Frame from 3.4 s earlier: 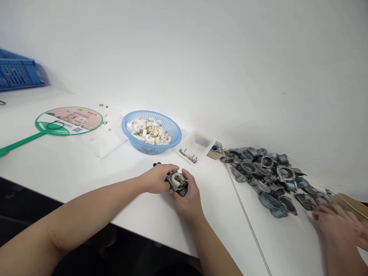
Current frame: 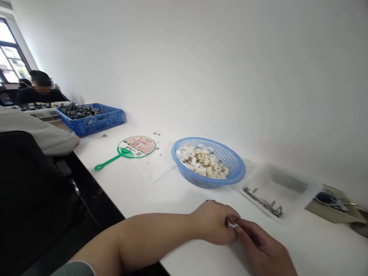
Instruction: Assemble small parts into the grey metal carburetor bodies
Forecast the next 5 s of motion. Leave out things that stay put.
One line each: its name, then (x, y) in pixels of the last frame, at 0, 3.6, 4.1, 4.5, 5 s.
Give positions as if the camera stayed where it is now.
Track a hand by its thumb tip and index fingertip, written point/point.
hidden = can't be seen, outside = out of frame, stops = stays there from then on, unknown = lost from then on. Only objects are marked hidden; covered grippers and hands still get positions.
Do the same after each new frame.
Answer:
left hand: (236, 231)/(241, 229) (237, 222)/(242, 220) (232, 218)/(239, 218) (232, 219)/(240, 222) (233, 229)/(239, 234)

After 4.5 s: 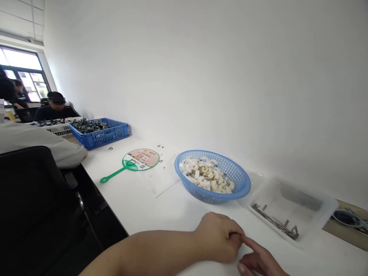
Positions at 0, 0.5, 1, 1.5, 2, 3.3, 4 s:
left hand: (236, 236)/(244, 239) (236, 247)/(244, 253) (233, 248)/(250, 251) (212, 220)/(220, 216) (224, 231)/(228, 228) (226, 235)/(228, 231) (223, 233)/(225, 229)

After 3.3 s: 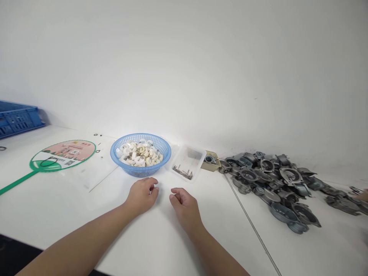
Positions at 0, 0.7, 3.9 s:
left hand: (155, 188)/(157, 185) (154, 188)/(156, 184) (188, 228)/(179, 208)

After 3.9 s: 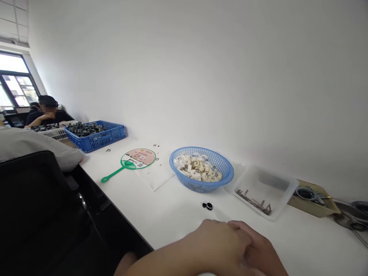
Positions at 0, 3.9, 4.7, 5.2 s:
left hand: outside/(254, 256) (240, 222)/(237, 228) (233, 231)/(225, 233) (236, 232)/(228, 234)
right hand: (234, 233)/(228, 227) (231, 233)/(228, 230) (223, 237)/(224, 238) (227, 240)/(224, 237)

